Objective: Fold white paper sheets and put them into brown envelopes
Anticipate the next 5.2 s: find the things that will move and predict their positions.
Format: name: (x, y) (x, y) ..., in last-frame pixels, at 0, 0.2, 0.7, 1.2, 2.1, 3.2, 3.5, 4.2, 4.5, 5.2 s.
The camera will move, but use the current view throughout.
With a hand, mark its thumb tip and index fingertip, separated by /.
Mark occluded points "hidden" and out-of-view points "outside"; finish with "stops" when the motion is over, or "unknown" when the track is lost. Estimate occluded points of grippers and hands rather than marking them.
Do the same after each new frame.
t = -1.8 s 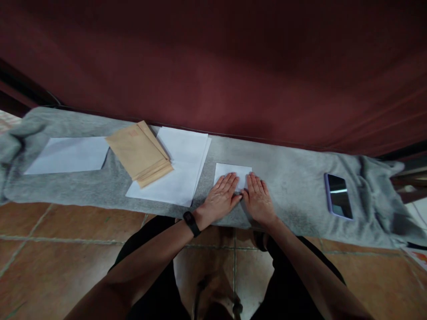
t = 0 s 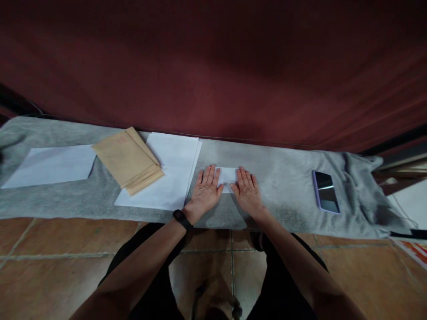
folded white paper sheet: (224, 180) (225, 180) (225, 179) (224, 179) (224, 179) (224, 179) (222, 181) (244, 166) (235, 171) (226, 180)
left hand: (222, 186)/(219, 170) (219, 184)/(215, 168) (221, 183)/(217, 167) (231, 193)/(234, 179) (230, 184)/(227, 169) (213, 173)/(213, 166) (213, 169)/(211, 170) (230, 177)/(230, 172) (220, 179)/(219, 162) (207, 177)/(215, 167)
right hand: (232, 185)/(237, 171) (233, 186)/(240, 171) (236, 187)/(242, 172) (233, 198)/(235, 182) (234, 193)/(238, 178) (236, 188)/(241, 174) (235, 190)/(239, 175) (244, 175)/(233, 175) (249, 177)/(247, 175) (244, 187)/(242, 176)

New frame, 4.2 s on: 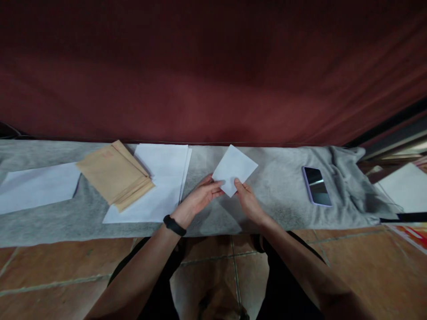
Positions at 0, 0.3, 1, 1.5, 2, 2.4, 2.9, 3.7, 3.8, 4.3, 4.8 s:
folded white paper sheet: (235, 170) (227, 175) (219, 184) stops
left hand: (221, 182)/(221, 177) (212, 184)/(210, 168) (200, 184)/(208, 173) (224, 197)/(224, 181) (218, 191)/(215, 177) (214, 189)/(208, 174) (212, 189)/(203, 175) (227, 203)/(226, 185) (228, 203)/(227, 186) (224, 199)/(224, 184) (215, 189)/(213, 175)
right hand: (236, 179)/(225, 180) (240, 180)/(239, 178) (238, 190)/(235, 180) (223, 189)/(220, 178) (222, 190)/(225, 177) (226, 190)/(231, 175) (230, 189)/(236, 175) (222, 194)/(220, 180) (223, 193)/(222, 179) (223, 192)/(224, 178) (224, 192)/(226, 177)

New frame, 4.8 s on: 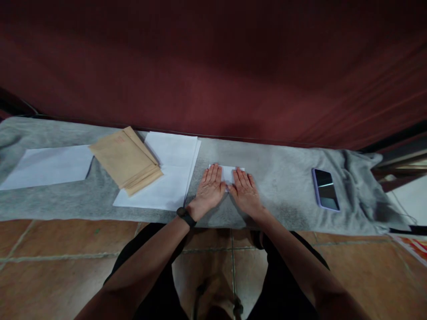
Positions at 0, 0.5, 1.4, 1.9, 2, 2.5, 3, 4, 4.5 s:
left hand: (222, 183)/(220, 169) (221, 180)/(211, 165) (226, 197)/(230, 180) (231, 198)/(229, 180) (231, 199)/(229, 180) (228, 196)/(217, 175) (223, 190)/(211, 171) (221, 186)/(218, 171) (217, 181)/(212, 167)
right hand: (230, 187)/(233, 172) (234, 187)/(240, 172) (228, 197)/(230, 180) (232, 198)/(236, 180) (233, 198)/(237, 180) (234, 197)/(241, 180) (235, 197)/(243, 179) (230, 190)/(235, 175) (235, 185)/(242, 170)

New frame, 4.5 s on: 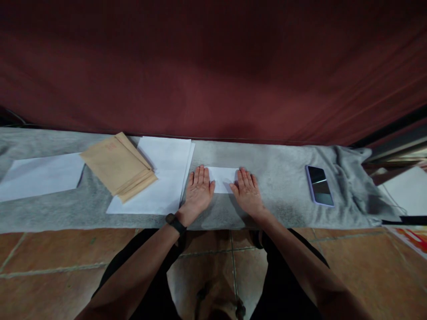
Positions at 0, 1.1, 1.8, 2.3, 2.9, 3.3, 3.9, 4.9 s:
folded white paper sheet: (221, 180) (221, 182) (233, 172) (219, 180) stops
right hand: (231, 186)/(237, 171) (220, 197)/(227, 178) (237, 175)/(227, 176) (236, 182)/(237, 187) (235, 187)/(237, 192) (236, 186)/(238, 189) (221, 193)/(224, 177) (227, 193)/(234, 175)

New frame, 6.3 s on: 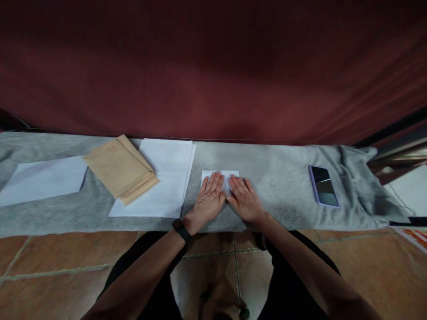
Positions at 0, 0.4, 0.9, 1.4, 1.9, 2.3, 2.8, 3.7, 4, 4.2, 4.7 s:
left hand: (221, 193)/(224, 177) (220, 187)/(220, 174) (223, 190)/(225, 177) (222, 191)/(221, 176) (217, 187)/(207, 173) (232, 196)/(231, 181) (237, 208)/(237, 195) (230, 200)/(234, 191) (227, 198)/(226, 182) (226, 197)/(221, 179) (217, 188)/(210, 173)
right hand: (227, 198)/(228, 180) (223, 209)/(223, 188) (227, 201)/(228, 183) (230, 193)/(233, 176) (232, 191)/(237, 175) (235, 187)/(234, 175) (233, 189)/(231, 176) (234, 188)/(233, 174) (235, 188)/(235, 174) (236, 188)/(236, 173) (239, 186)/(240, 173)

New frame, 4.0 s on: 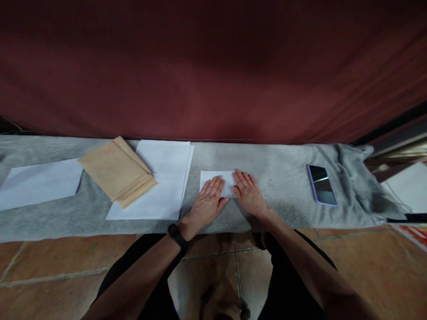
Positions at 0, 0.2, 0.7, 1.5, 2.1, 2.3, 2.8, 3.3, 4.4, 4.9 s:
folded white paper sheet: (219, 184) (219, 184) (219, 184) (219, 184) (220, 184) (219, 185) (219, 185) (233, 169) (226, 184) (226, 185)
left hand: (226, 199)/(224, 183) (225, 197)/(220, 180) (216, 189)/(208, 174) (217, 190)/(209, 176) (211, 183)/(208, 171) (205, 177)/(202, 168) (207, 180)/(204, 171) (210, 172)/(210, 165) (227, 194)/(226, 178) (198, 179)/(191, 165)
right hand: (234, 188)/(233, 174) (235, 188)/(234, 174) (238, 186)/(238, 173) (229, 196)/(233, 179) (232, 192)/(236, 177) (232, 192)/(236, 177) (232, 192)/(234, 176) (236, 184)/(229, 176) (240, 185)/(241, 188) (241, 186)/(243, 189)

